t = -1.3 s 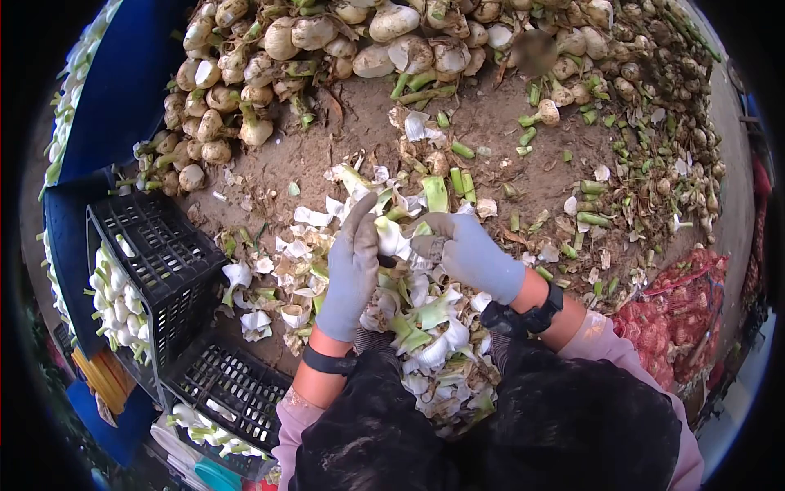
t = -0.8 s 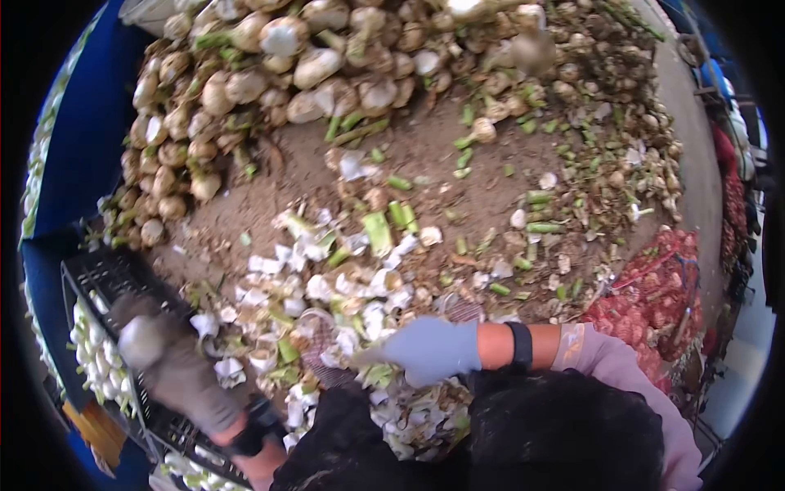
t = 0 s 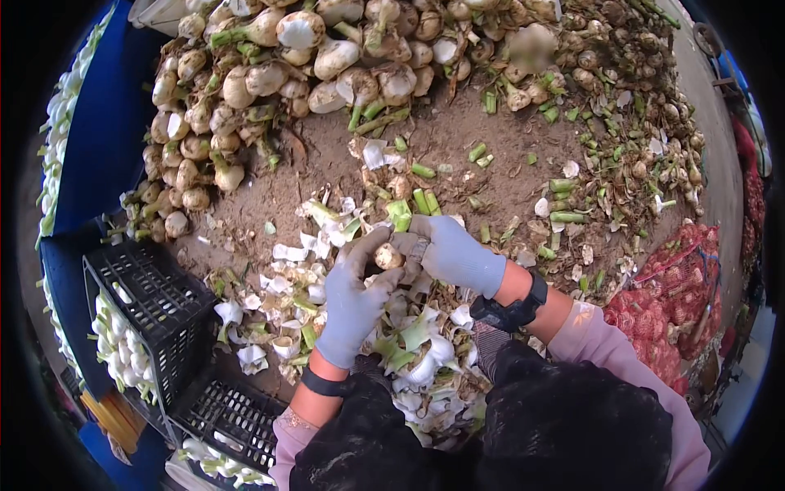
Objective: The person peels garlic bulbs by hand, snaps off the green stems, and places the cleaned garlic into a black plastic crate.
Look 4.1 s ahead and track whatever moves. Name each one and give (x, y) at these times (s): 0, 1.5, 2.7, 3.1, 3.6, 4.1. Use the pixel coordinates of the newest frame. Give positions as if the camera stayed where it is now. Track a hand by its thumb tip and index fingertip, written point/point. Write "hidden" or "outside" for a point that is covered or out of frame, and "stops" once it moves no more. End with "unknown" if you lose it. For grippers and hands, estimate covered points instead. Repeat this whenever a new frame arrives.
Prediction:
garlic bulb: (388, 257) (122, 352) hidden hidden hidden hidden
garlic bulb: (518, 98) (518, 98) (376, 267) (370, 273) (363, 281) (361, 275)
left hand: (393, 272)/(382, 232) (137, 356)/(121, 310) (350, 266)/(371, 235) (389, 283)/(367, 240) (380, 286)/(354, 241) (383, 285)/(354, 252)
right hand: (392, 245)/(400, 255) (471, 202)/(453, 176) (395, 262)/(406, 267) (386, 264)/(396, 260) (385, 274)/(393, 267) (403, 288)/(394, 274)

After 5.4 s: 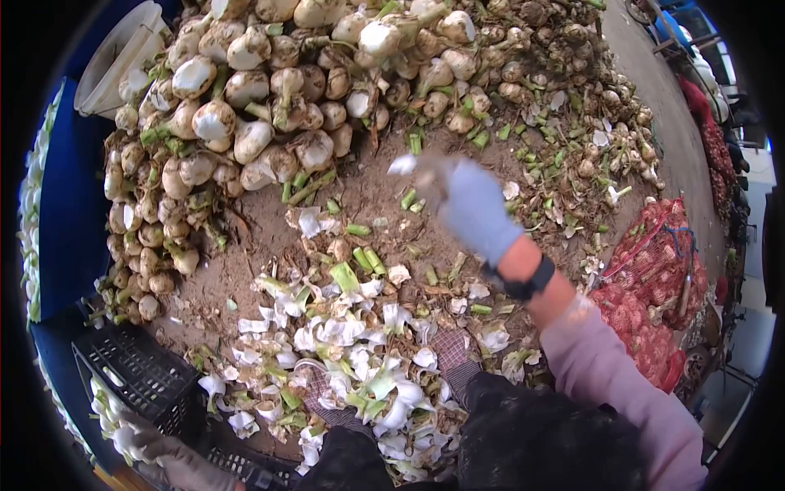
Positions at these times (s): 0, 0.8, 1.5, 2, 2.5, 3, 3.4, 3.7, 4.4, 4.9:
garlic bulb: (460, 120) (341, 329) (322, 314) (335, 332) (189, 374) hidden hidden hidden hidden hidden
garlic bulb: hidden (450, 181) (450, 181) (450, 181) (450, 181) (351, 298) (336, 315) (338, 317) (327, 324) (299, 327)
left hand: (145, 450)/(126, 408) (358, 345)/(333, 306) (334, 337)/(305, 294) (306, 325)/(313, 316) (194, 387)/(187, 357) (350, 325)/(323, 285) (346, 336)/(330, 301) (305, 334)/(327, 299) (329, 333)/(313, 306) (269, 331)/(292, 303)
right hand: (424, 186)/(425, 163) (345, 313)/(348, 322) (339, 318)/(338, 309) (353, 339)/(341, 317) (395, 325)/(378, 319) (357, 279)/(350, 269) (346, 309)/(356, 321) (355, 320)/(363, 316) (359, 333)/(347, 323) (423, 275)/(417, 258)

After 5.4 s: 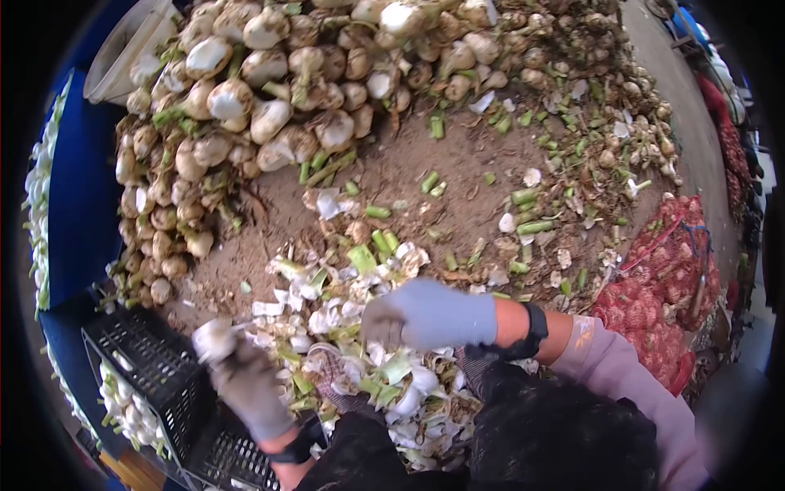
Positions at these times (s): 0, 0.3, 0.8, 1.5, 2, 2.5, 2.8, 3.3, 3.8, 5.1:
garlic bulb: (457, 87) (457, 87) (456, 108) (346, 286) (351, 310) (350, 313) (342, 317) (328, 300) (313, 321) hidden
left hand: (206, 347)/(218, 330) (145, 387)/(148, 336) (342, 289)/(339, 266) (354, 289)/(333, 266) (360, 322)/(340, 279) (357, 333)/(336, 285) (359, 337)/(336, 289) (318, 310)/(338, 288) (272, 307)/(305, 290) (414, 301)/(393, 250)
right hand: (370, 335)/(375, 323) (459, 104)/(463, 78) (457, 137)/(460, 127) (380, 271)/(371, 260) (371, 296)/(374, 293) (359, 299)/(372, 294) (356, 310)/(368, 319) (356, 309)/(350, 302) (399, 333)/(396, 322) (407, 281)/(397, 271)

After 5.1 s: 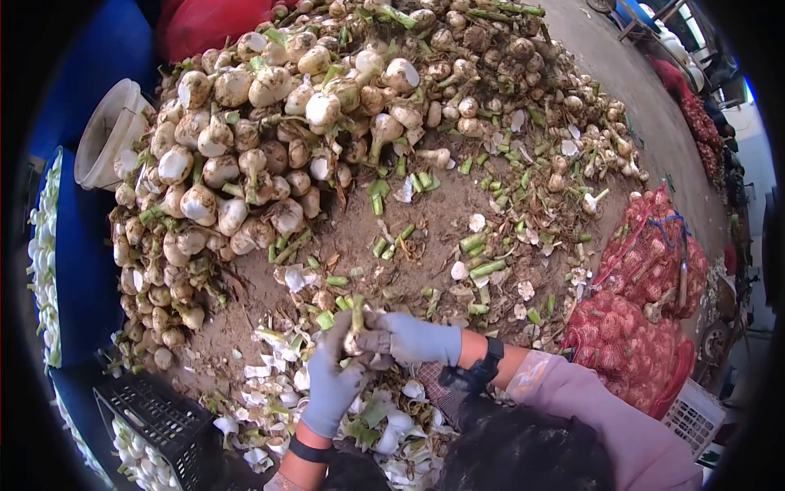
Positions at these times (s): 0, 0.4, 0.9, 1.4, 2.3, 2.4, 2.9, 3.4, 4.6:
garlic bulb: (356, 340) (332, 354) (326, 358) (318, 355) (134, 473) hidden hidden hidden hidden
garlic bulb: (438, 157) (438, 157) (438, 157) (438, 157) (438, 157) (440, 156) (353, 324) (325, 354) (317, 367)
left hand: (369, 355)/(345, 315) (349, 370)/(323, 330) (306, 366)/(316, 335) (308, 357)/(300, 335) (147, 482)/(129, 452) (150, 458)/(140, 423) (356, 356)/(325, 314) (340, 370)/(315, 337) (304, 362)/(306, 359)
right hand: (358, 340)/(353, 332) (345, 344)/(352, 356) (349, 349)/(348, 337) (338, 365)/(333, 361) (406, 235)/(389, 216) (424, 178)/(421, 152) (354, 309)/(354, 296) (326, 343)/(334, 357) (338, 357)/(337, 343)

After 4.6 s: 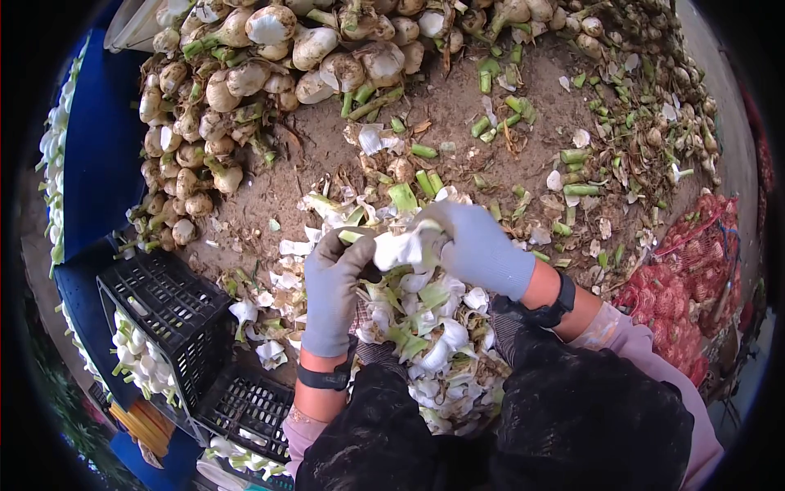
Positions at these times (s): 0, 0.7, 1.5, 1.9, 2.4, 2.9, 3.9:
garlic bulb: hidden (599, 26) (437, 216) (410, 238) (384, 240) (391, 262) (136, 382)
left hand: (374, 239)/(374, 237) (135, 336)/(132, 300) (446, 238)/(417, 196) (430, 261)/(397, 213) (356, 236)/(393, 211) (374, 250)/(384, 252) (138, 381)/(118, 372)
right hand: (421, 239)/(420, 223) (597, 35)/(609, 20) (462, 213)/(447, 198) (428, 220)/(434, 246) (425, 240)/(419, 212) (413, 273)/(400, 260) (457, 226)/(439, 208)

